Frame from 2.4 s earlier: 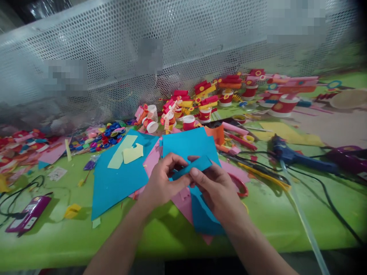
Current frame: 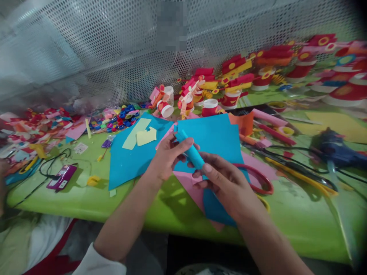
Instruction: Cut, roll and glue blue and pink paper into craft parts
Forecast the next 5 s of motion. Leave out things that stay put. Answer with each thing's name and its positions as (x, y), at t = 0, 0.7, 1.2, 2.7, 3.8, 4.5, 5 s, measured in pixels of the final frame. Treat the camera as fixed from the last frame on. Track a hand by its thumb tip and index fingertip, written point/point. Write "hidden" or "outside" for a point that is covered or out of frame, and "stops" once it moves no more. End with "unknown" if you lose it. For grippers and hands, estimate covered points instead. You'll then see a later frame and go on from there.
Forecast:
small blue paper tube: (190, 150) (194, 150) (195, 148) (192, 159) (191, 164) (193, 164) (197, 163)
scissors with red and yellow handles: (251, 181) (251, 181) (251, 181) (296, 194) (258, 192) (259, 194) (270, 195)
left hand: (195, 137)/(189, 140) (204, 146)/(197, 140) (205, 150)/(200, 151) (204, 150)/(201, 158) (208, 162)/(206, 163) (209, 163)/(207, 165) (209, 163)/(210, 159)
right hand: (201, 164)/(196, 154) (199, 163)/(198, 158) (210, 157)/(210, 150) (270, 219)/(274, 167) (250, 210)/(245, 180) (252, 208)/(245, 181) (254, 205)/(248, 180)

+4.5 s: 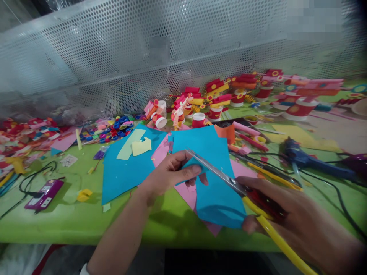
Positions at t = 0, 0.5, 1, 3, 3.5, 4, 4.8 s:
small blue paper tube: (190, 170) (193, 169) (187, 161) (197, 173) (191, 167) (193, 164) (187, 164)
scissors with red and yellow handles: (245, 195) (254, 194) hidden (255, 200) (259, 181) (253, 183) (258, 185)
left hand: (203, 168)/(202, 171) (204, 168)/(203, 165) (199, 160)/(201, 152) (210, 184)/(212, 175) (191, 151)/(206, 155) (197, 160)/(199, 152) (194, 151)/(202, 153)

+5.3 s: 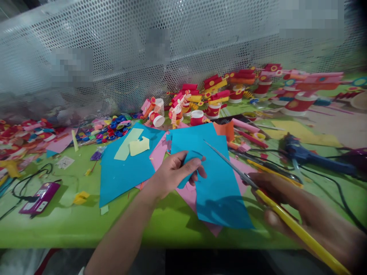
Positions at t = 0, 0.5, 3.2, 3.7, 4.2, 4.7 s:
small blue paper tube: (190, 168) (191, 171) (193, 177) (194, 186) (194, 185) (170, 156)
scissors with red and yellow handles: (257, 190) hidden hidden (254, 203) (257, 201) (253, 179)
left hand: (203, 158)/(206, 163) (208, 166)/(207, 177) (206, 167)/(216, 175) (210, 179)/(215, 195) (209, 177)/(219, 191) (175, 148)/(174, 139)

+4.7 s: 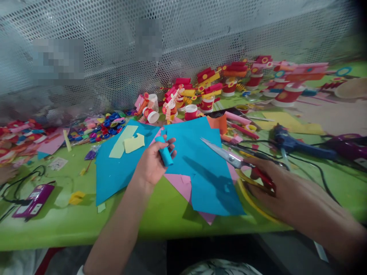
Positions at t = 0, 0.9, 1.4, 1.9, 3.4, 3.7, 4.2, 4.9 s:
small blue paper tube: (165, 151) (181, 156) (183, 152) (171, 147) (151, 140) (156, 146) (159, 157) hidden
scissors with red and yellow handles: (244, 169) (227, 166) (226, 166) (228, 167) stops
left hand: (168, 143)/(167, 134) (183, 146)/(185, 136) (191, 151)/(184, 136) (168, 142)/(170, 132) (157, 144)/(153, 134) (160, 151)/(157, 138) (161, 147)/(157, 140) (164, 148)/(162, 141)
right hand: (245, 177)/(242, 161) (232, 173)/(227, 165) (231, 176)/(223, 162) (234, 176)/(227, 167) (199, 200)/(195, 196) (199, 200)/(194, 197) (214, 208)/(209, 205) (225, 208)/(218, 200)

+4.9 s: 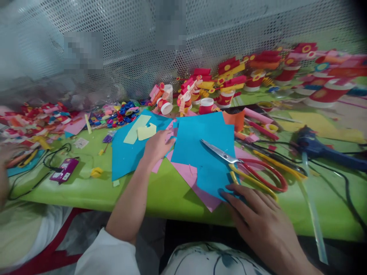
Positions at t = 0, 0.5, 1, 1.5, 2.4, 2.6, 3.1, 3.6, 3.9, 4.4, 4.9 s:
scissors with red and yellow handles: (240, 164) (240, 164) (240, 164) (240, 164) (240, 164) (240, 164) (238, 167) (266, 172) (279, 177) (266, 179) (263, 175)
large blue paper sheet with notched corner: (204, 153) (207, 144) (207, 145) (209, 143) (208, 146) (207, 152) (207, 152) (207, 154) (207, 147) (163, 118) (129, 154)
left hand: (175, 139)/(173, 133) (180, 134)/(179, 139) unknown
right hand: (228, 200)/(222, 192) (242, 187)/(242, 186) (238, 192)/(233, 186) (239, 188)/(236, 183) (237, 189)/(236, 175) (243, 187)/(242, 168) (249, 180)/(245, 179) (274, 189)/(272, 188) (292, 196)/(288, 197) (276, 193)/(275, 198) (271, 192)/(270, 194)

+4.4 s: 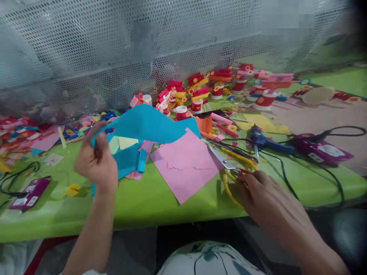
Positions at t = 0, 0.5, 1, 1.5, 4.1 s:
large blue paper sheet with notched corner: (140, 126) (110, 164) (79, 119) (119, 147) (118, 149)
left hand: (104, 135)/(109, 137) (108, 175)/(113, 169) (73, 135)/(63, 145) (128, 175)/(132, 170) (172, 126)/(182, 118)

